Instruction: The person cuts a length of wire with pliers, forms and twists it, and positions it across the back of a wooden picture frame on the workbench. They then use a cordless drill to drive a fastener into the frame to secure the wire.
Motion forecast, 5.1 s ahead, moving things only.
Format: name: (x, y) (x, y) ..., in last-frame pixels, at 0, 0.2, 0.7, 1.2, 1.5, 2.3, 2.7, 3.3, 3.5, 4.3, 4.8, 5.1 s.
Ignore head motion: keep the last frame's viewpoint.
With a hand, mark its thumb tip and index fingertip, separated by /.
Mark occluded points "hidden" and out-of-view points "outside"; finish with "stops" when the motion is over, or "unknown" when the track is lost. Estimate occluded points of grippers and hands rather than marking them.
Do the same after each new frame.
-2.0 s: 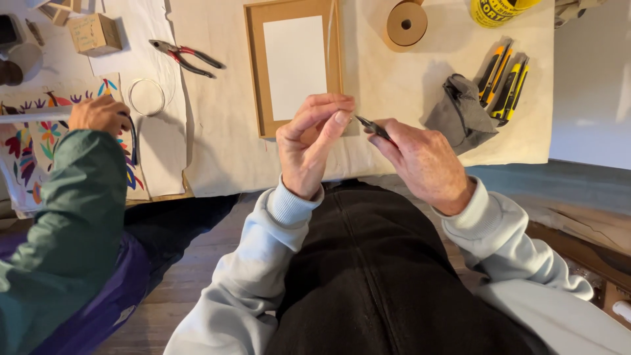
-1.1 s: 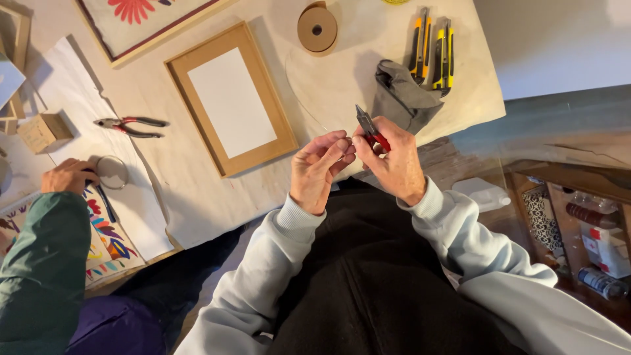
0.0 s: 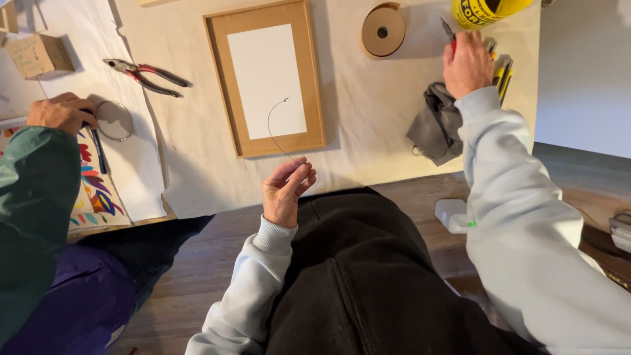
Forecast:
length of thin metal wire: (269, 125) (262, 129) (234, 114) (196, 93) (260, 113) (626, 224) outside (586, 260) (592, 259) (580, 264) (578, 270) (570, 275)
small red-handled cutting pliers: (452, 37) (438, 31) (436, 50) stops
large red and black pliers: (144, 75) (144, 75) (145, 69) (225, 60) (409, 65) (496, 116) (469, 153) (514, 127) (528, 117) (514, 123) (516, 144) (505, 150)
left hand: (301, 170)/(303, 163) (287, 175)/(288, 167) (208, 213)/(201, 200) (211, 149)/(206, 144) (329, 130)/(331, 119) (452, 117)/(470, 106) (510, 140)/(537, 133) (509, 165)/(525, 154) (503, 164)/(521, 154) (487, 165)/(506, 154) (488, 176)/(512, 174) (493, 175)/(517, 178)
right hand: (444, 48)/(454, 44) (424, 66)/(433, 47) (172, 88)/(158, 58) (225, 106)/(220, 90) (340, 112)/(369, 77) (457, 135)/(453, 109) (422, 150)/(425, 137) (498, 96)/(521, 79) (502, 92)/(533, 75) (493, 82)/(505, 87) (477, 77)/(499, 97) (475, 85)/(487, 111)

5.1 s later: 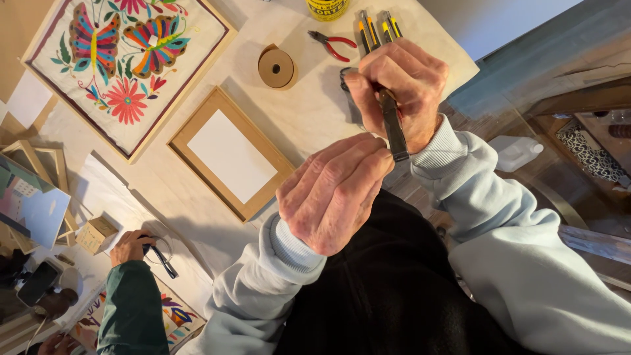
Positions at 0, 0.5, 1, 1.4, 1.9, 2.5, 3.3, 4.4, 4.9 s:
length of thin metal wire: (513, 187) (519, 185) (455, 149) (423, 103) (356, 132) (304, 181) hidden (318, 149) (313, 146)
large red and black pliers: (390, 113) (386, 121) (369, 128) (437, 119) (441, 46) (440, 83) stops
left hand: (380, 146)/(379, 144) (381, 149)/(376, 147) (359, 140)/(354, 140) (327, 139)/(322, 135) (283, 180)/(277, 178) (281, 200)/(276, 199) (242, 230)/(238, 226) (301, 207)/(300, 219) (303, 227)/(299, 234)
right hand: (351, 70)/(374, 83) (333, 90)/(362, 83) (340, 102)/(363, 113) (419, 117)/(432, 124) (438, 58)/(447, 40) (329, 167)/(327, 175) (318, 159)/(310, 155) (312, 155)/(305, 149) unknown

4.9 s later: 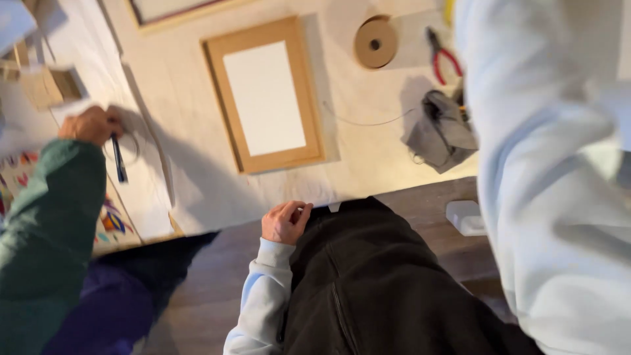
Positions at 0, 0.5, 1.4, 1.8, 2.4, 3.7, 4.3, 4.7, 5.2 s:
orange and black cordless drill: hidden hidden (351, 198) (354, 194) (358, 191) (352, 179) (345, 175) stops
left hand: (310, 205)/(304, 209) (309, 188)/(301, 193) (335, 163)/(312, 171) (333, 161)/(313, 168) (333, 160)/(315, 169) (365, 191)/(355, 188) (363, 191)/(355, 191) (356, 193)/(352, 189) (354, 192)/(353, 188)

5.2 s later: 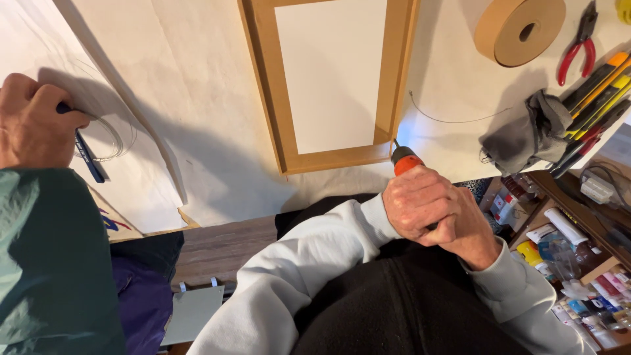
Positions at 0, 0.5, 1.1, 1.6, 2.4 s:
orange and black cordless drill: (410, 170) (439, 198) (342, 203) (340, 202) (344, 214)
left hand: (451, 213)/(454, 210) (288, 156)/(265, 138) (299, 156)/(280, 162) (302, 156)/(286, 164) (301, 148)/(292, 151)
right hand: (418, 223)/(424, 208) (422, 218)/(427, 197) (338, 225)/(341, 203) (333, 221)/(336, 199) (337, 230)/(341, 214)

